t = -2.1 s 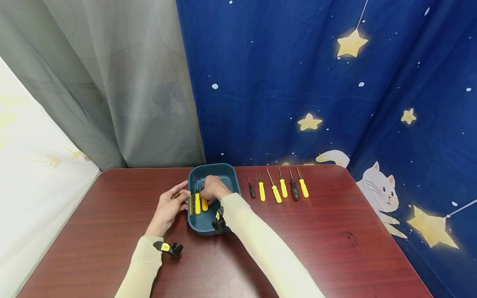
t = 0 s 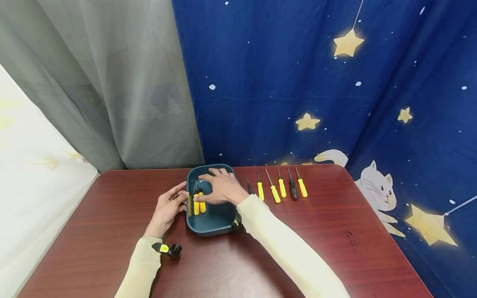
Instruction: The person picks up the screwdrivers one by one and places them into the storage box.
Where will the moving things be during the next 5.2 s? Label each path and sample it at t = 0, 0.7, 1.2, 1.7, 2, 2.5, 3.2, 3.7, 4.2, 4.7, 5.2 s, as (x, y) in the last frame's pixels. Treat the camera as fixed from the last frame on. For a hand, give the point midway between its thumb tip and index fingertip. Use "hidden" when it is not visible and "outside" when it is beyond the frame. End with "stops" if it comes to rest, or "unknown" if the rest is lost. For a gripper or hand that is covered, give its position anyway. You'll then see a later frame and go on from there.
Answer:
right hand: (192, 187) (203, 180) (216, 175) unknown

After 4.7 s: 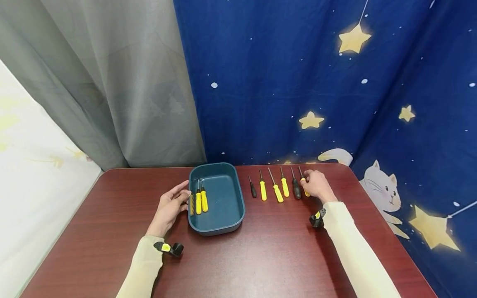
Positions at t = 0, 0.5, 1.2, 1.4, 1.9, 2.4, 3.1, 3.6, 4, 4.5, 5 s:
yellow-handled screwdriver: (304, 183) (304, 181) (304, 180) (305, 180) (302, 179) (294, 178) (281, 177) (272, 176) (265, 179) (257, 178) (251, 179)
right hand: (300, 177) (300, 179) (301, 178) (301, 178) (298, 176) (290, 173) (276, 172) (267, 173) (259, 173) (252, 174) (245, 174)

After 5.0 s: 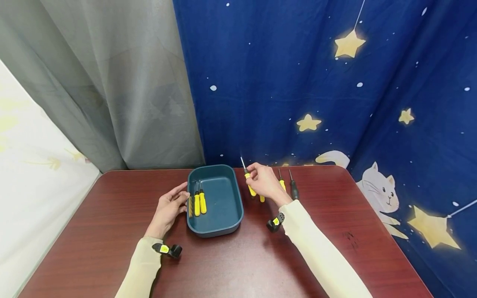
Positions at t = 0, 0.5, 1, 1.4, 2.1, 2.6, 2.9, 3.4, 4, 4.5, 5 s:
yellow-handled screwdriver: (249, 180) (243, 181) (233, 182) (228, 184) (220, 184) (217, 187) (214, 188) (211, 193) (209, 198) stops
right hand: (243, 175) (236, 176) (227, 178) (222, 179) (213, 180) (210, 182) (207, 184) (207, 189) (203, 193) stops

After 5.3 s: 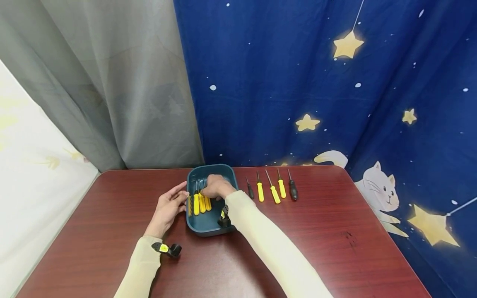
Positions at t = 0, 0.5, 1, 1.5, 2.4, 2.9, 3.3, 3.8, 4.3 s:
right hand: (200, 192) (196, 185) (193, 184) (197, 179) (217, 170) (228, 171) (239, 171) (249, 169) (259, 167)

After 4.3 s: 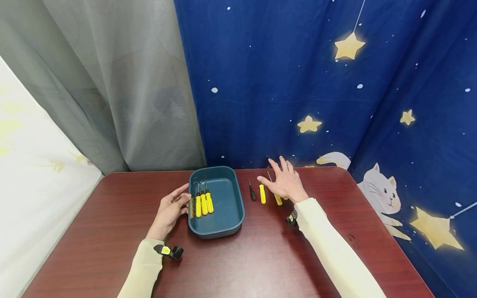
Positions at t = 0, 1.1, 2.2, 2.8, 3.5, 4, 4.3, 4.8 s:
large black-handled screwdriver: hidden hidden (295, 185) (294, 184) (289, 183) (283, 182) (280, 181) (273, 181)
right hand: (261, 169) (282, 172) (289, 188) (289, 186) (285, 182) (279, 181) (276, 180) (269, 180)

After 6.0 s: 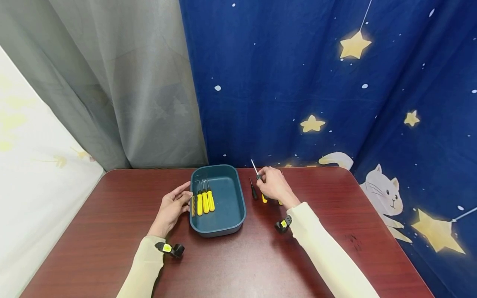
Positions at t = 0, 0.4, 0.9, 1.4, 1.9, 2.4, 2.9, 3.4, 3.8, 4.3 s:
large black-handled screwdriver: (260, 180) (253, 180) (247, 180) (240, 179) (233, 180) (227, 180) (223, 181) (219, 185) (217, 190) (216, 196)
right hand: (255, 179) (248, 179) (241, 178) (234, 178) (227, 178) (221, 179) (217, 182) (216, 187) (214, 189) (212, 193)

